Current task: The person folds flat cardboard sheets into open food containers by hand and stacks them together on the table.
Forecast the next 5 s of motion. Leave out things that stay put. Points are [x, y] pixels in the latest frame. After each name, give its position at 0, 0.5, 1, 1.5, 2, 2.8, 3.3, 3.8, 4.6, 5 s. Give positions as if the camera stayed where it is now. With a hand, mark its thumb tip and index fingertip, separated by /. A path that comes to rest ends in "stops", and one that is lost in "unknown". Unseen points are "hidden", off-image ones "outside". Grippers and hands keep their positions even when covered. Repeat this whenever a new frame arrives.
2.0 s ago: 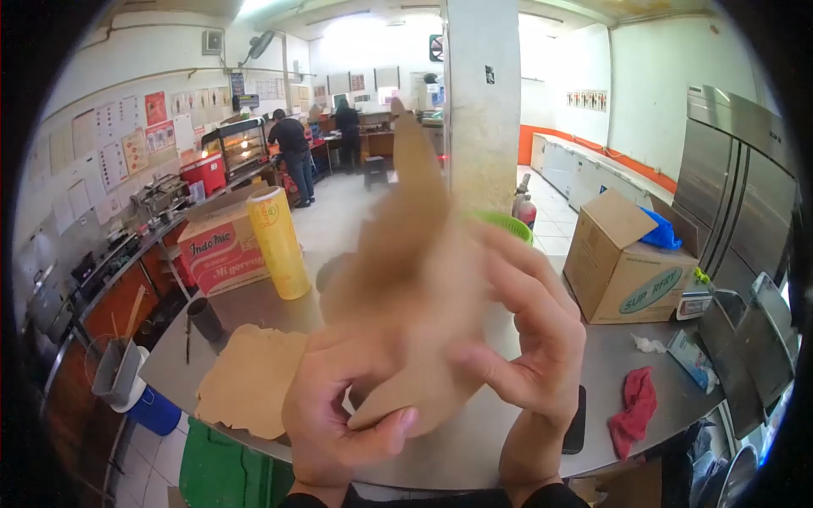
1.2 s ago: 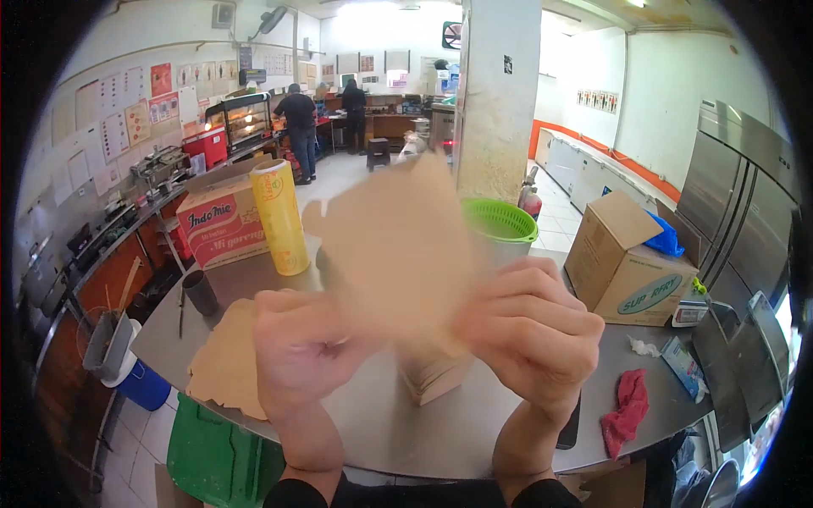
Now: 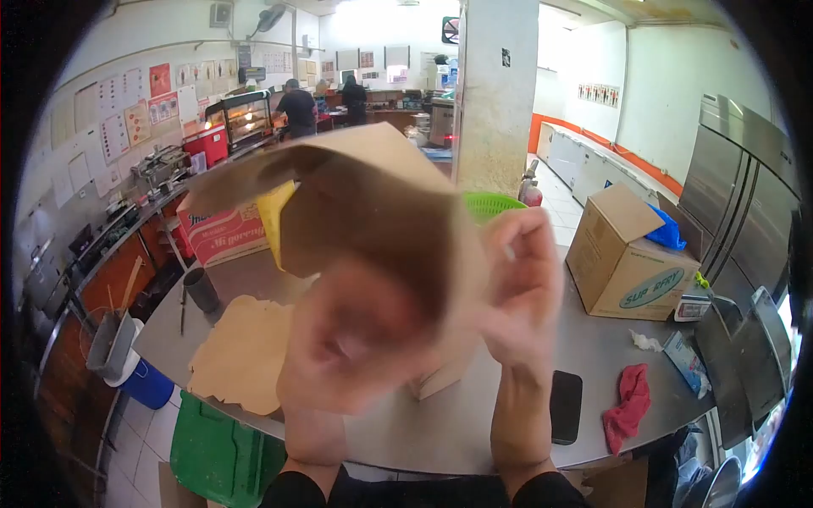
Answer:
brown cardboard food container: [375, 222] [407, 264] [423, 283] [396, 307] [395, 308] [374, 261] [439, 246] [466, 234] [417, 301] [430, 319]
stack of folded cardboard containers: [442, 375] [442, 375] [442, 375] [442, 375] [442, 375] [442, 375] [442, 375] [442, 375] [392, 377] [399, 381]
left hand: [422, 341]/[360, 261] [423, 315]/[430, 250] [399, 305]/[406, 276] [383, 299]/[404, 237] [384, 304]/[401, 257] [393, 328]/[406, 299] [393, 321]/[338, 195] [402, 315]/[377, 185] [451, 392]/[381, 349] [429, 402]/[366, 354]
right hand: [438, 309]/[502, 252] [448, 262]/[480, 211] [470, 289]/[477, 273] [462, 291]/[426, 286] [454, 297]/[439, 288] [427, 304]/[425, 223] [438, 313]/[459, 215] [467, 310]/[479, 217] [420, 368]/[475, 303] [430, 331]/[433, 320]

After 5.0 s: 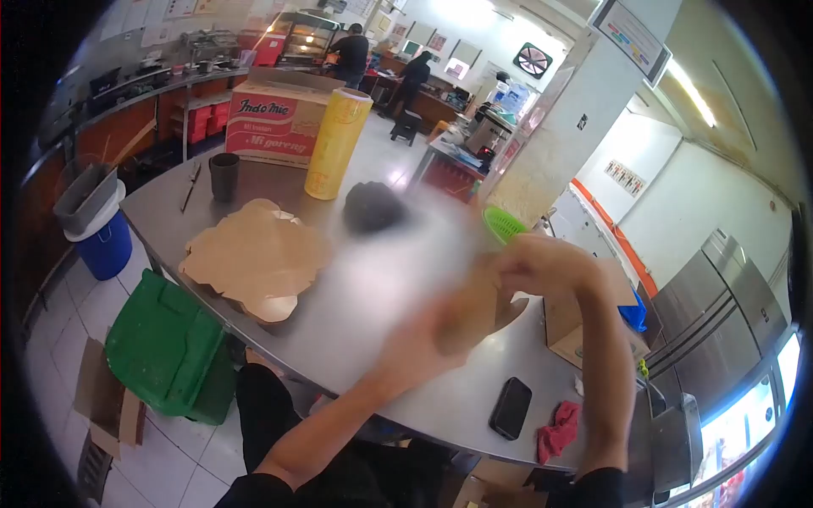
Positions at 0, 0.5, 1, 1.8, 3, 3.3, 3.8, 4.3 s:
brown cardboard food container: [480, 290] [478, 310] [485, 304] [481, 307] hidden hidden hidden hidden
brown cardboard food container: [257, 257] [257, 257] [257, 257] [257, 253] [410, 186] [519, 244] [518, 264] [516, 227]
stack of folded cardboard containers: [464, 324] [459, 336] [474, 334] [511, 333] stops
left hand: [468, 350]/[440, 295] [470, 360]/[439, 296] [490, 370]/[462, 294] [292, 312]/[280, 295] [356, 223]/[332, 187] [571, 292]/[579, 251] [532, 349]/[540, 327] [527, 265]/[533, 215]
right hand: [505, 294]/[503, 288] [458, 342]/[440, 315] [472, 319]/[463, 315] [446, 395]/[448, 381] [504, 346]/[550, 293] [563, 301]/[639, 239] [553, 319]/[589, 259] [570, 287]/[597, 279]

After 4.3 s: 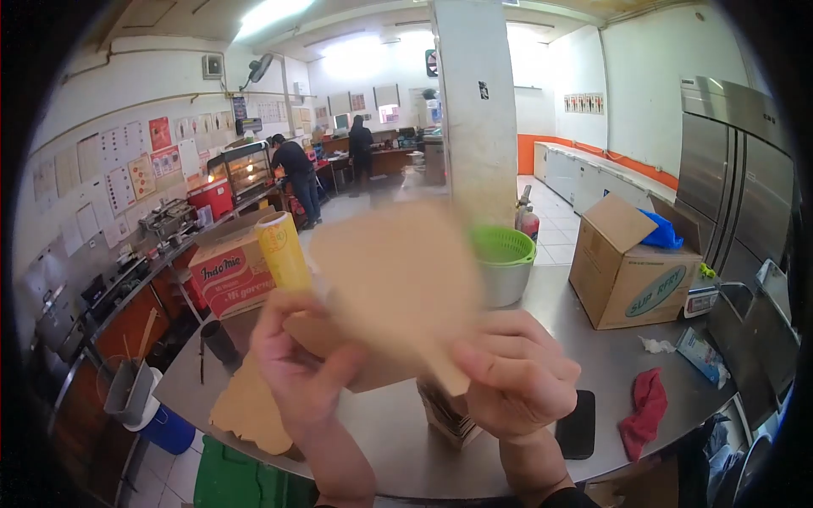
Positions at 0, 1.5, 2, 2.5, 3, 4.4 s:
brown cardboard food container: [394, 292] [337, 318] [379, 293] [380, 288] [417, 310] [341, 377]
left hand: [370, 360]/[335, 305] [368, 364]/[359, 334] [363, 344]/[357, 312] [378, 352]/[370, 304] [448, 362]/[448, 316] [394, 423]/[381, 354]
right hand: [444, 356]/[455, 339] [392, 387]/[415, 386] [417, 358]/[441, 354] [421, 346]/[459, 315] [450, 312]/[494, 253] [413, 418]/[406, 423]

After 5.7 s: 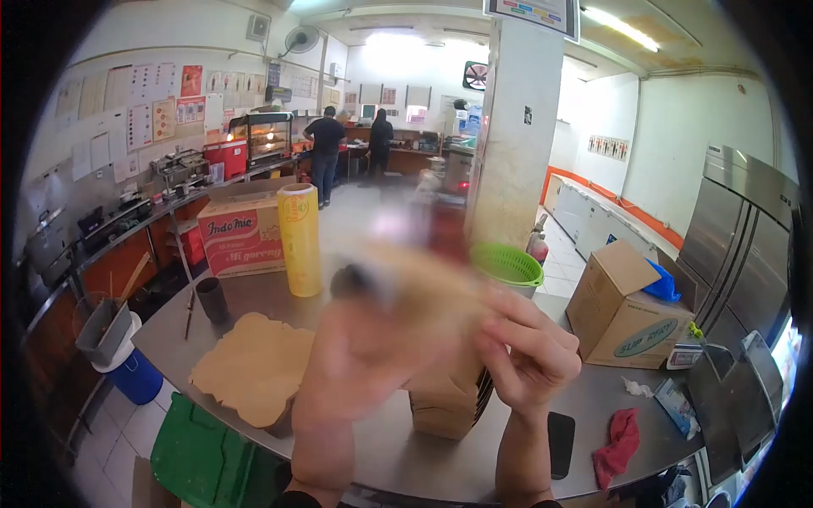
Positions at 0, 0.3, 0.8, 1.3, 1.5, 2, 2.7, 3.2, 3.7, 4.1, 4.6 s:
brown cardboard food container: [426, 311] [435, 311] [436, 348] [432, 367] [433, 366] [428, 365] [419, 294] [438, 263] [434, 294] [421, 287] [434, 271]
left hand: [463, 339]/[427, 331] [438, 325]/[432, 296] [437, 345]/[417, 295] [453, 397]/[464, 344] [450, 395]/[463, 347] [419, 373]/[397, 308] [449, 396]/[420, 287] [429, 356]/[448, 326] [426, 384]/[472, 352] [420, 370]/[425, 316] [434, 331]/[447, 310]
right hand: [471, 341]/[482, 322] [477, 325]/[487, 291] [511, 332]/[507, 317] [482, 401]/[485, 401] [480, 384]/[490, 393] [494, 381]/[504, 374] [473, 354]/[497, 299] [479, 333]/[494, 287] [478, 366]/[492, 310] [487, 363]/[492, 354] [456, 356]/[470, 351]

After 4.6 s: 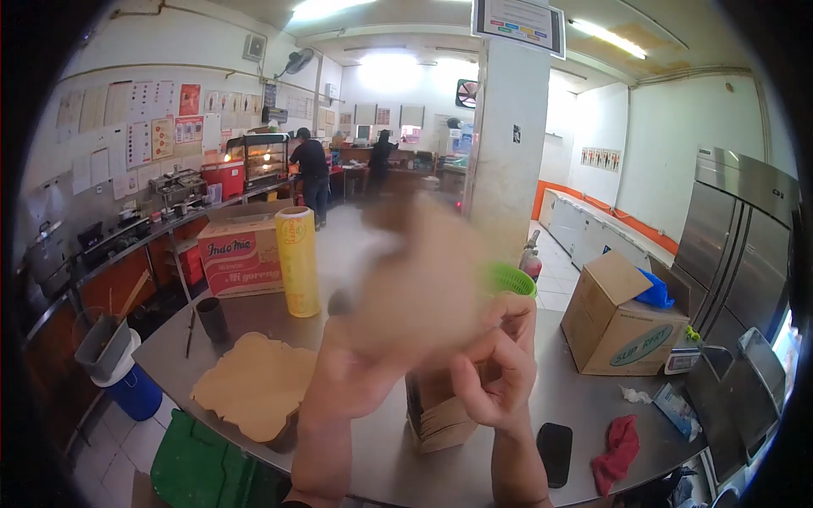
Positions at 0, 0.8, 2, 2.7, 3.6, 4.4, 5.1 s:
brown cardboard food container: [419, 290] [420, 288] [428, 363] [429, 388] [420, 382] [441, 301] [439, 314]
left hand: [421, 344]/[431, 324] [469, 355]/[470, 309] [413, 397]/[421, 383] [428, 393]/[436, 365] [427, 372]/[420, 339] [392, 391]/[333, 313] [398, 351]/[380, 277]
right hand: [443, 367]/[455, 362] [463, 330]/[489, 302] [474, 366]/[472, 327] [477, 390]/[469, 386] [483, 401]/[471, 376] [443, 359]/[497, 264] [460, 406]/[495, 283]

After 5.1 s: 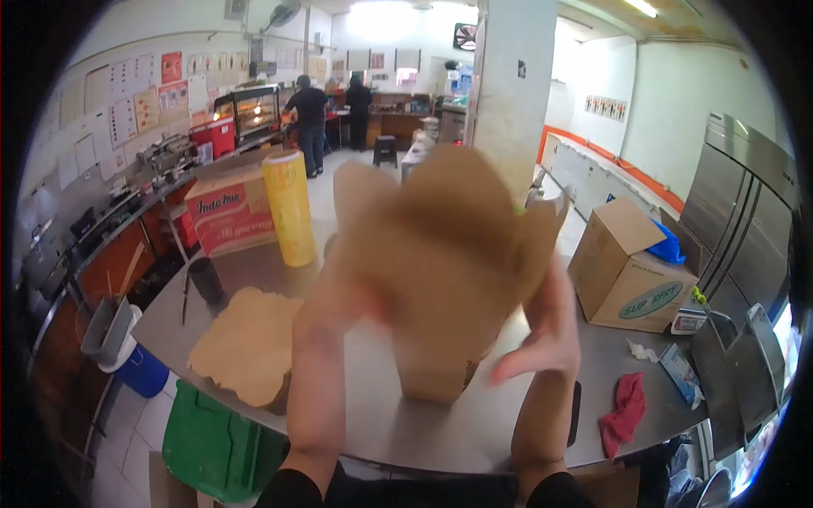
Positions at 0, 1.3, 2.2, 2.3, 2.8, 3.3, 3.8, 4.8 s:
brown cardboard food container: [445, 254] [440, 368] [419, 383] [403, 392] [457, 370] [451, 359] [474, 396] [496, 394]
stack of folded cardboard containers: [436, 375] [418, 421] [404, 437] [399, 442] [432, 434] [444, 437] [466, 442] [487, 435]
left hand: [395, 300]/[373, 214] [458, 435]/[386, 383] [453, 451]/[378, 407] [448, 452]/[372, 414] [464, 455]/[387, 420] [477, 456]/[404, 417] [495, 450]/[412, 411] [485, 442]/[487, 395]
right hand: [473, 370]/[514, 216] [435, 365]/[471, 376] [429, 443]/[433, 432] [415, 457]/[428, 441] [463, 412]/[442, 400] [433, 406]/[428, 394] [468, 438]/[455, 415] [499, 433]/[549, 348]

